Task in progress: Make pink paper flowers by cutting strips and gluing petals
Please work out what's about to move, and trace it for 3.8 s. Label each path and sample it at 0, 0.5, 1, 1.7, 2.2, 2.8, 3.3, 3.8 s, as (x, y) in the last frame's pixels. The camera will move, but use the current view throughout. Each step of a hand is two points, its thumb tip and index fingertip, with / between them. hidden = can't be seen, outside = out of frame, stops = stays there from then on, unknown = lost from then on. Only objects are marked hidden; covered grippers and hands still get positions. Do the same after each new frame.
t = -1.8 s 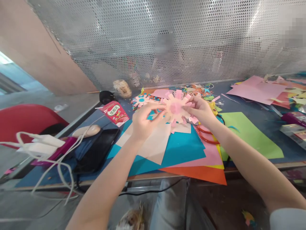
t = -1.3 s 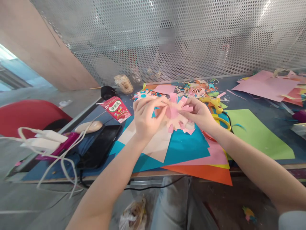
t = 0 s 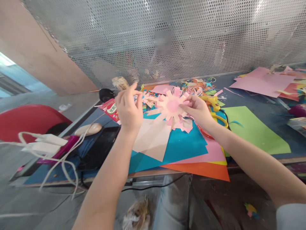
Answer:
pink and cream paper flower: (173, 106) (181, 94) (185, 88) (221, 74) (172, 112) (177, 122) stops
pink paper offcut with a round hole: hidden (181, 116) (187, 120) (136, 99) (125, 108) (162, 109) (159, 97) (167, 72)
left hand: (143, 95)/(140, 88) (149, 99)/(147, 95) (185, 118)/(184, 118) (132, 89)/(130, 95) (118, 93)/(116, 92) (161, 95)/(159, 93) (156, 89)/(155, 89) (158, 100)/(157, 101)
right hand: (178, 106)/(185, 104) (189, 95)/(195, 96) (193, 92)/(199, 92) (221, 79)/(226, 84) (181, 109)/(182, 103) (173, 112)/(171, 114) (159, 104)/(159, 103) (164, 70)/(167, 72)

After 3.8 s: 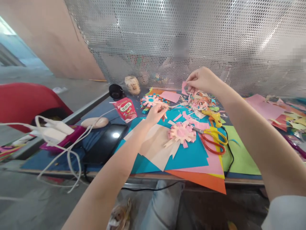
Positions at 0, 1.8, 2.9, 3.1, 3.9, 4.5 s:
pink paper offcut with a round hole: (185, 88) (181, 94) hidden hidden hidden hidden
left hand: (170, 108)/(167, 109) (172, 117)/(172, 115) (153, 94)/(152, 87) (165, 104)/(170, 99) unknown
right hand: (182, 85)/(184, 87) (181, 89)/(181, 92) (200, 91)/(203, 89) (183, 101)/(181, 98) (168, 132)/(165, 129) (182, 123)/(180, 119)

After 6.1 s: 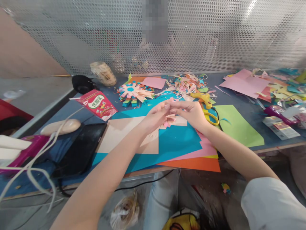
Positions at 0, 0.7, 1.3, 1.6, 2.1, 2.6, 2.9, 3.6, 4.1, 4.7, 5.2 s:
left hand: (171, 105)/(176, 100) (174, 108)/(173, 100) (174, 114)/(177, 107) (168, 104)/(168, 100) (168, 109)/(173, 103) (165, 104)/(156, 89) (170, 111)/(175, 102) (152, 95)/(152, 90) (145, 91)/(153, 98) (152, 94)/(156, 100) (152, 95)/(156, 100)
right hand: (172, 110)/(168, 108) (180, 98)/(181, 100) (174, 113)/(170, 99) (174, 112)/(168, 102) (176, 115)/(167, 109) (178, 108)/(170, 104) (174, 110)/(171, 107) (160, 125)/(155, 121) (147, 137)/(142, 135) (173, 128)/(167, 120) (183, 141)/(173, 135)

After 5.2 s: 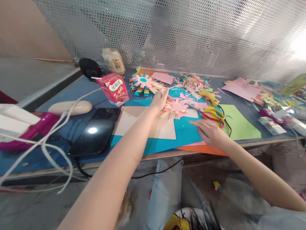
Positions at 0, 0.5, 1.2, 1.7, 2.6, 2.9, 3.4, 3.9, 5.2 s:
yellow hot glue gun: (210, 98) (210, 98) (210, 98) (210, 98) (208, 97) (215, 87) (219, 86) stops
left hand: (168, 87)/(169, 93) (169, 88)/(169, 94) (168, 88)/(168, 93) (167, 88)/(168, 94) (169, 90)/(169, 95) (171, 94)/(168, 92) (206, 86)/(202, 73) (210, 80)/(208, 82) (207, 69)/(206, 71)
right hand: (198, 129)/(188, 124) (199, 146)/(187, 140) (207, 153)/(196, 141) (194, 151)/(186, 132) (211, 100)/(209, 100) (218, 95)/(216, 98) (221, 93)/(219, 94) (220, 92)/(218, 93) (219, 91)/(218, 93)

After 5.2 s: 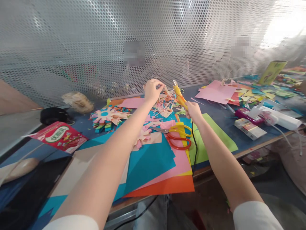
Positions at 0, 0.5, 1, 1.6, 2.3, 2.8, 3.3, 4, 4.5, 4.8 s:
yellow hot glue gun: (180, 96) (178, 98) (178, 97) (181, 96) (181, 96) (187, 92) (186, 90) (188, 101) (189, 100) (191, 98)
left hand: (164, 85)/(165, 87) (172, 95)/(173, 91) (171, 95)/(172, 94) (170, 90)/(170, 87) (172, 94)/(172, 95) unknown
right hand: (184, 103)/(183, 105) (183, 104)/(182, 105) (184, 104)/(182, 105) (186, 103)/(183, 104) (186, 103)/(184, 104) (188, 100)/(188, 103) (189, 100)/(186, 104) (188, 109)/(190, 107) (188, 108)/(189, 106) (190, 105)/(191, 106)

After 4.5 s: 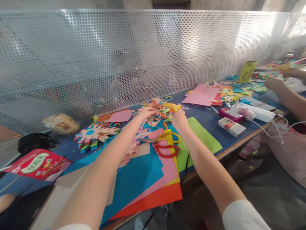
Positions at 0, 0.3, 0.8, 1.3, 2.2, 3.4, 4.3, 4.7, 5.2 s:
yellow hot glue gun: (173, 107) (174, 105) (172, 106) (171, 107) (172, 117) stops
left hand: (161, 111)/(159, 111) (157, 110)/(156, 112) (160, 109)/(160, 111) (159, 103)/(160, 104) (142, 101)/(143, 102) (120, 145)/(129, 150) (117, 158)/(129, 152) (120, 163)/(125, 163) (119, 167)/(118, 171)
right hand: (175, 114)/(176, 112) (176, 111)/(177, 112) (176, 112)/(175, 112) (175, 113)/(174, 112) (178, 119)/(181, 117) (127, 148)/(125, 146) (130, 146)/(120, 152) (124, 158)/(111, 168) (121, 163)/(108, 175)

